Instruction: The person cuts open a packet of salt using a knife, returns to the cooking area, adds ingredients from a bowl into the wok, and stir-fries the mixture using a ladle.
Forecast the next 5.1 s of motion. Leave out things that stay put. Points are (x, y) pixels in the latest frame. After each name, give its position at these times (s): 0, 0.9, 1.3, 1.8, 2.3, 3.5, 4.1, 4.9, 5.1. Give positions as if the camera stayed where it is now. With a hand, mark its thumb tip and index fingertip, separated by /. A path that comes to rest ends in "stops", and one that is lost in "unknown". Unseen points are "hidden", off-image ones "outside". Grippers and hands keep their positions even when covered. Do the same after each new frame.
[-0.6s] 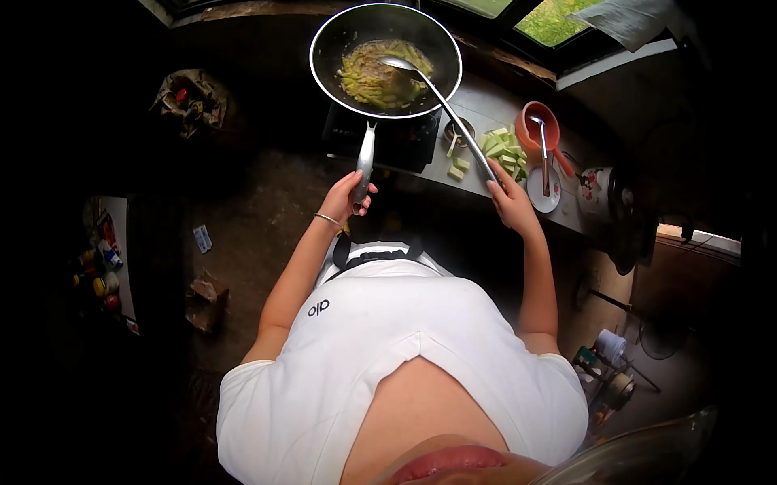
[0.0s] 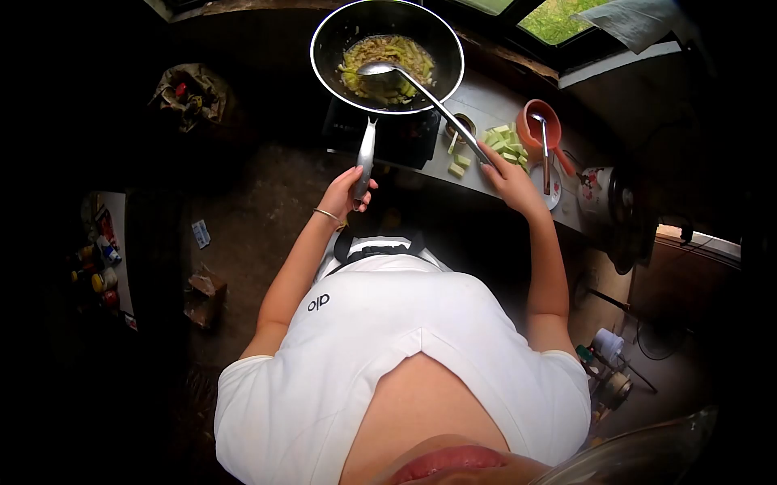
long metal ladle: (427, 96) (462, 74) (445, 85) (446, 90) (476, 91) (471, 75) (418, 91) (474, 87) (434, 88)
right hand: (487, 164)/(482, 138) (514, 153)/(509, 122) (506, 151)/(484, 117) (515, 148)/(485, 115) (534, 163)/(528, 135) (524, 149)/(519, 126) (482, 155)/(475, 132) (508, 159)/(505, 139) (486, 150)/(476, 134)

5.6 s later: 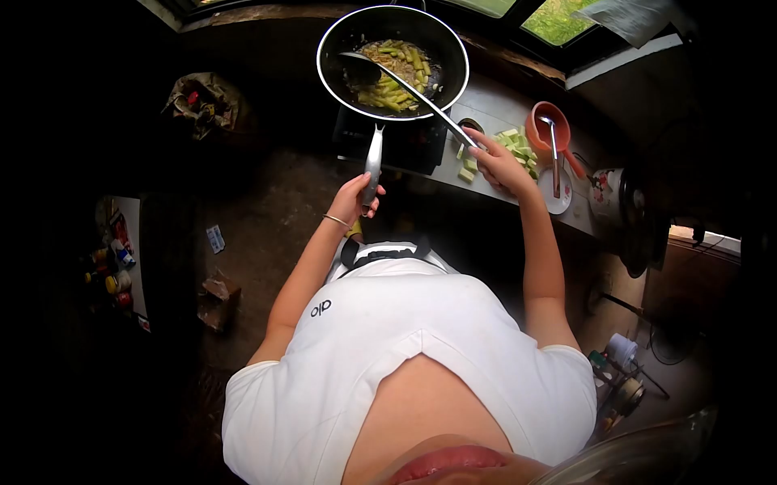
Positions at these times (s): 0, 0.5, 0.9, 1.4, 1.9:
long metal ladle: (415, 93) (439, 106) (450, 88) (449, 103) (443, 93)
right hand: (472, 144)/(466, 125) (508, 174)/(500, 150) (499, 148)/(495, 127) (516, 163)/(507, 136) (509, 154)/(497, 126)

